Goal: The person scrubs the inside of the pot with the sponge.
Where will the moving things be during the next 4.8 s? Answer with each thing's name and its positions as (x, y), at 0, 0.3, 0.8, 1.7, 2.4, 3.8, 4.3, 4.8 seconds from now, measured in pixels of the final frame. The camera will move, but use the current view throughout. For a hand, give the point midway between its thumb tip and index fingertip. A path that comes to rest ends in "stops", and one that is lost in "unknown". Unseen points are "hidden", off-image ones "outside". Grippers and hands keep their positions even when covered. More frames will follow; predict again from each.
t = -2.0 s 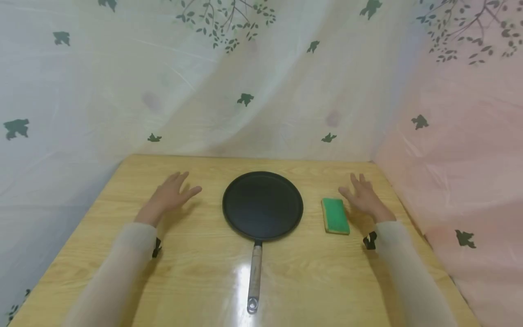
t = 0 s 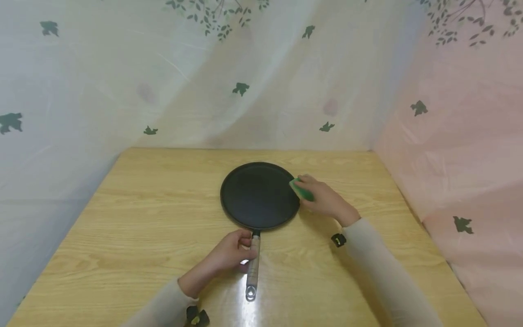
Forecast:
green and yellow sponge: (302, 190) (293, 194) (292, 196) (293, 205) (289, 214) (269, 223) (259, 224) (251, 223)
right hand: (298, 191) (291, 195) (290, 200) (289, 208) (288, 215) (267, 225) (258, 225) (250, 224)

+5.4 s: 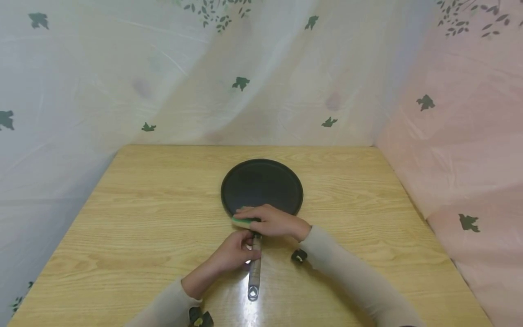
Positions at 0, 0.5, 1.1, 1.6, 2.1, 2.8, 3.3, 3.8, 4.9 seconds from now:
green and yellow sponge: (244, 220) (237, 215) (230, 211) (226, 203) (224, 195) (224, 187) (224, 181) (228, 175) (240, 167)
right hand: (243, 220) (235, 215) (229, 210) (224, 203) (222, 195) (222, 185) (223, 179) (226, 174) (237, 172)

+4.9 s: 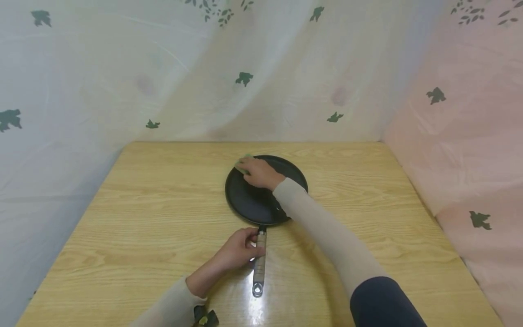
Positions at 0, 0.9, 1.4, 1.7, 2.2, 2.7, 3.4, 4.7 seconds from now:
green and yellow sponge: (244, 164) (268, 158) (273, 158) (276, 159) (282, 161) (290, 165) (298, 174) (303, 192)
right hand: (241, 169) (263, 165) (269, 166) (273, 168) (281, 170) (288, 174) (298, 183) (302, 201)

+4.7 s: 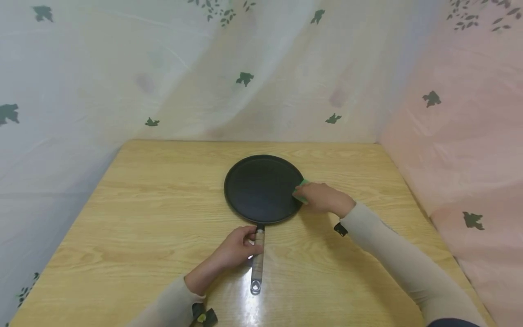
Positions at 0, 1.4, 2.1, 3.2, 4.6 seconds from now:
green and yellow sponge: (302, 192) (291, 211) (277, 215) (263, 212) (244, 202)
right hand: (301, 201) (287, 217) (273, 223) (258, 221) (240, 209)

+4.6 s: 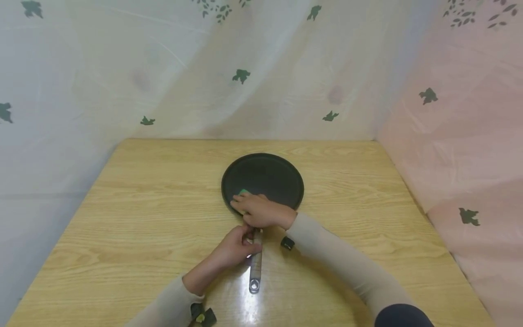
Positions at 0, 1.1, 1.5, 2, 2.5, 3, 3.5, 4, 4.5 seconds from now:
green and yellow sponge: (242, 201) (235, 191) (234, 188) (233, 183) (234, 177) (237, 171) (243, 167) (256, 163) (265, 164)
right hand: (237, 208) (230, 197) unknown

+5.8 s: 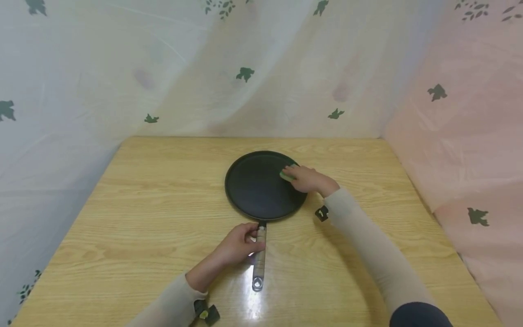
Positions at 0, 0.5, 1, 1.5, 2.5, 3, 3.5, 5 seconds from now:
green and yellow sponge: (290, 174) (292, 180) (294, 187) (293, 194) (286, 205) (280, 209) (272, 209) (246, 192)
right hand: (287, 174) (289, 180) (292, 187) (290, 196) (283, 211) (275, 218) (266, 217) (238, 197)

